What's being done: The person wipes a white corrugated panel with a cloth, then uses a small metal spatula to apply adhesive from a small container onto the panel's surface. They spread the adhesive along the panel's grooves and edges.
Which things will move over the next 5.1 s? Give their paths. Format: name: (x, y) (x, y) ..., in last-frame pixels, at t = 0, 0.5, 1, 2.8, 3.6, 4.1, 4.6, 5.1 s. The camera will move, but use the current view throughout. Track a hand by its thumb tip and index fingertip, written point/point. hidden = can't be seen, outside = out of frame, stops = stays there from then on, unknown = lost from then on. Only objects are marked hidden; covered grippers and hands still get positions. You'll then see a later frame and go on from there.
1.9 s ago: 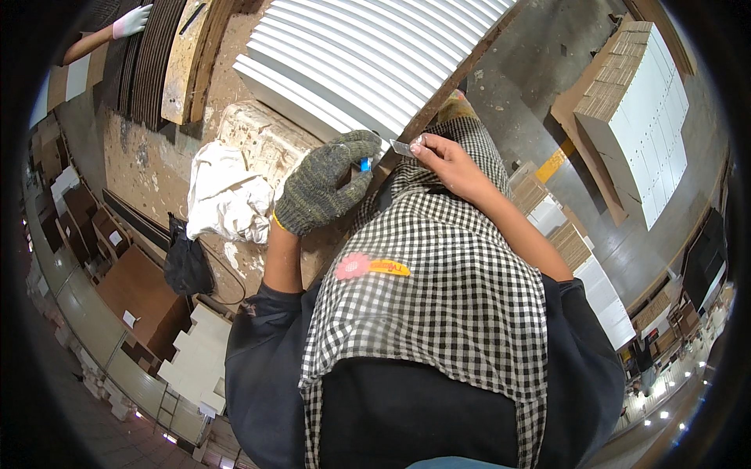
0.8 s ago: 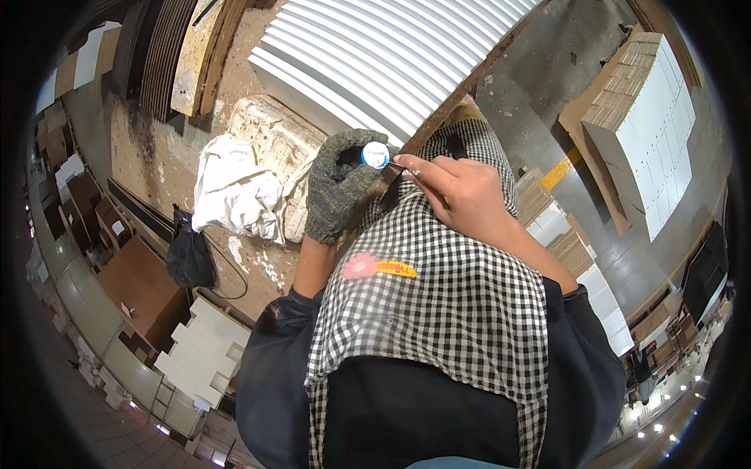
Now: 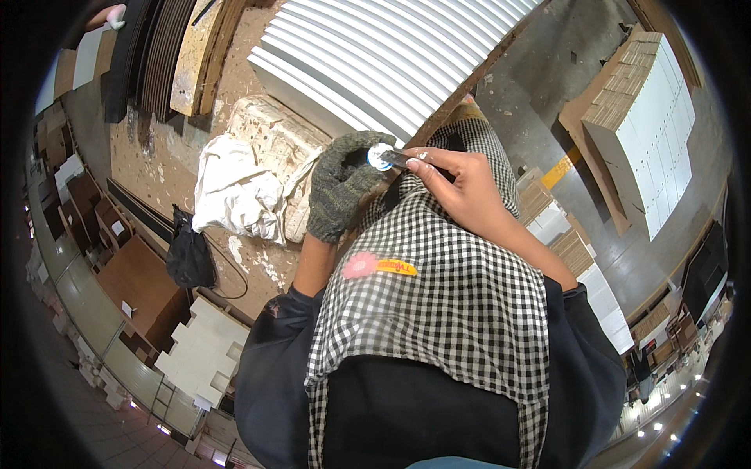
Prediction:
small metal spatula: (399, 159) (401, 162) (399, 160) (435, 144) (415, 157) stops
right hand: (413, 169)/(406, 158) (408, 174)/(404, 159) (413, 168)/(408, 157) (448, 142)/(425, 150) (422, 165)/(411, 153) (428, 164)/(421, 151) stops

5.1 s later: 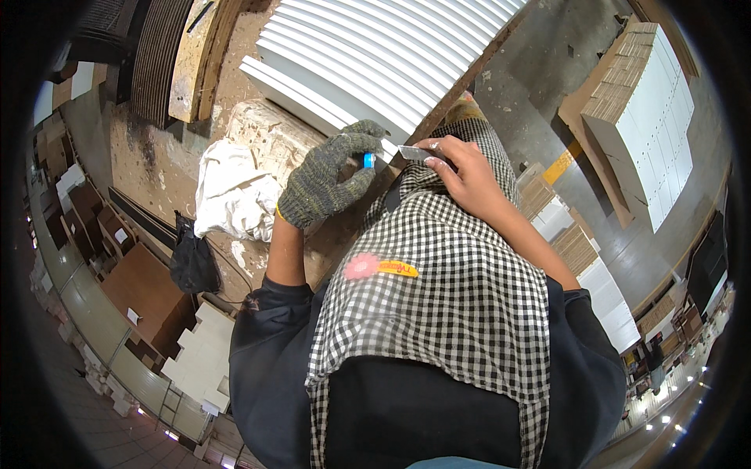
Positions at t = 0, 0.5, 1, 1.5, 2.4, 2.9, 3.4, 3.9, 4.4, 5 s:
small metal spatula: (415, 154) (416, 155) (415, 155) (414, 155) (412, 157) (420, 161) (432, 145) (426, 142) stops
left hand: (369, 172)/(379, 143) (368, 173)/(378, 144) (367, 174)/(377, 144) (367, 173)/(377, 145) (368, 173)/(377, 146) (369, 174)/(378, 146) (374, 166)/(383, 138) (373, 157)/(376, 130) stops
right hand: (430, 162)/(422, 150) (426, 163)/(418, 151) (425, 162)/(417, 150) (429, 162)/(422, 149) (431, 165)/(422, 150) (431, 166)/(424, 155) (438, 147)/(430, 144) (431, 141)/(425, 143) stops

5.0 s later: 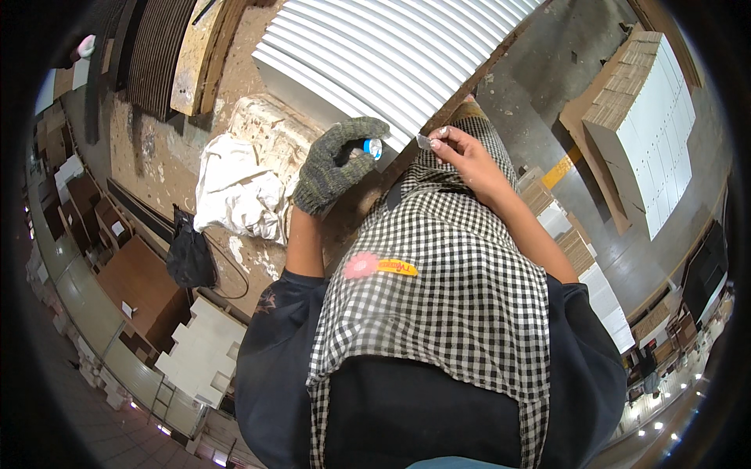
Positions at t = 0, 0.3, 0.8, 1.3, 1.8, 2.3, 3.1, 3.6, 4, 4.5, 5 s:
small blue cap of white adhesive: (372, 148) (373, 148) (373, 147) (372, 147) (374, 147) (375, 146) (370, 142) (375, 113) (401, 44) (411, 48) (412, 49)
small metal spatula: (426, 143) (436, 138) (448, 118) (446, 123) (457, 113) (455, 118) (495, 89) (478, 68) (468, 70) stops
left hand: (376, 157)/(379, 130) (377, 157)/(379, 130) (378, 158)/(379, 130) (377, 157)/(379, 129) (378, 158)/(381, 128) (380, 157)/(382, 128) (368, 148)/(375, 123) (372, 119)/(372, 92) (403, 48)/(400, 28) (412, 53)/(408, 32) (412, 51)/(409, 33)
right hand: (431, 144)/(427, 144) (441, 137)/(436, 140) (455, 118)/(449, 121) (450, 132)/(446, 127) (466, 125)/(456, 110) (463, 128)/(458, 119) (501, 95)/(488, 88) (484, 75)/(477, 67) (475, 77)/(468, 69) (472, 81)/(464, 73) (472, 82)/(465, 75)

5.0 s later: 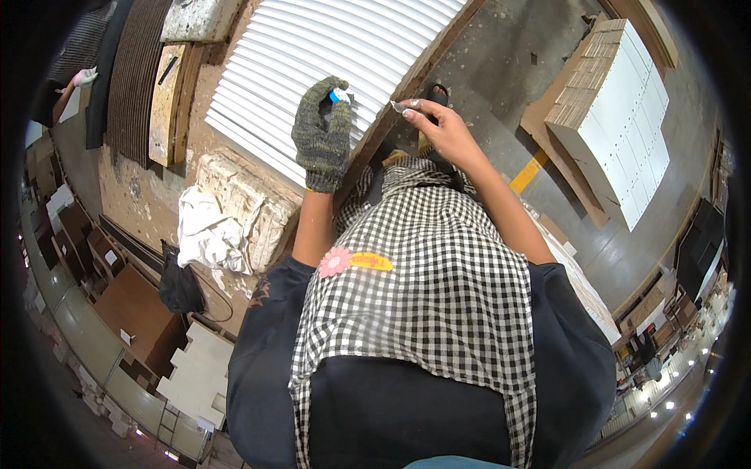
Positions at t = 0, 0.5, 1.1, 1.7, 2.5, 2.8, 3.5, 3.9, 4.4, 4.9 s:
small metal spatula: (400, 108) (397, 107) (360, 94) (363, 98) (364, 96) (381, 92) (416, 112) stops
left hand: (339, 99)/(335, 82) (335, 101)/(329, 82) (342, 105)/(333, 84) (350, 107)/(341, 86) (353, 106)/(345, 85) (351, 105)/(345, 84) (341, 103)/(335, 79) stops
right hand: (405, 115)/(401, 107) (402, 114)/(400, 106) (384, 112)/(365, 91) (382, 113)/(364, 91) (377, 105)/(363, 87) (399, 98)/(389, 86) (421, 121)/(416, 110) stops

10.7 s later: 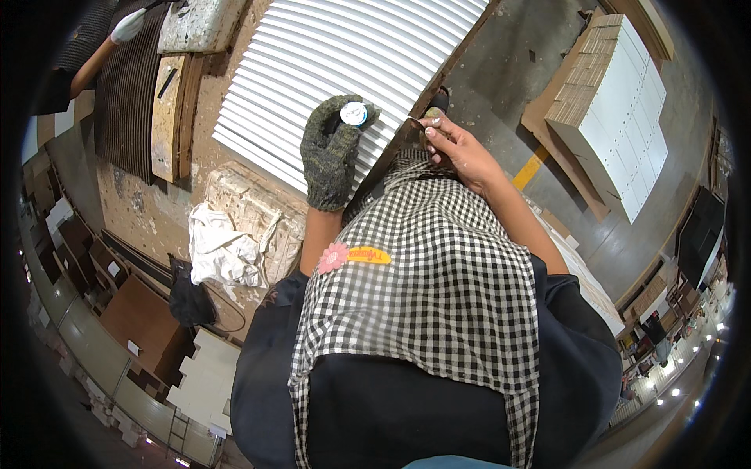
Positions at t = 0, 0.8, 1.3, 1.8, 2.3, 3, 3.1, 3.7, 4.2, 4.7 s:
small metal spatula: (420, 125) (427, 123) (380, 118) (379, 120) (379, 118) (424, 118) (422, 122) stops
right hand: (425, 129)/(416, 124) (430, 134)/(426, 117) (403, 133)/(384, 114) (397, 131)/(379, 114) (394, 135)/(382, 116) (433, 124)/(424, 117) (433, 132)/(423, 121) stops

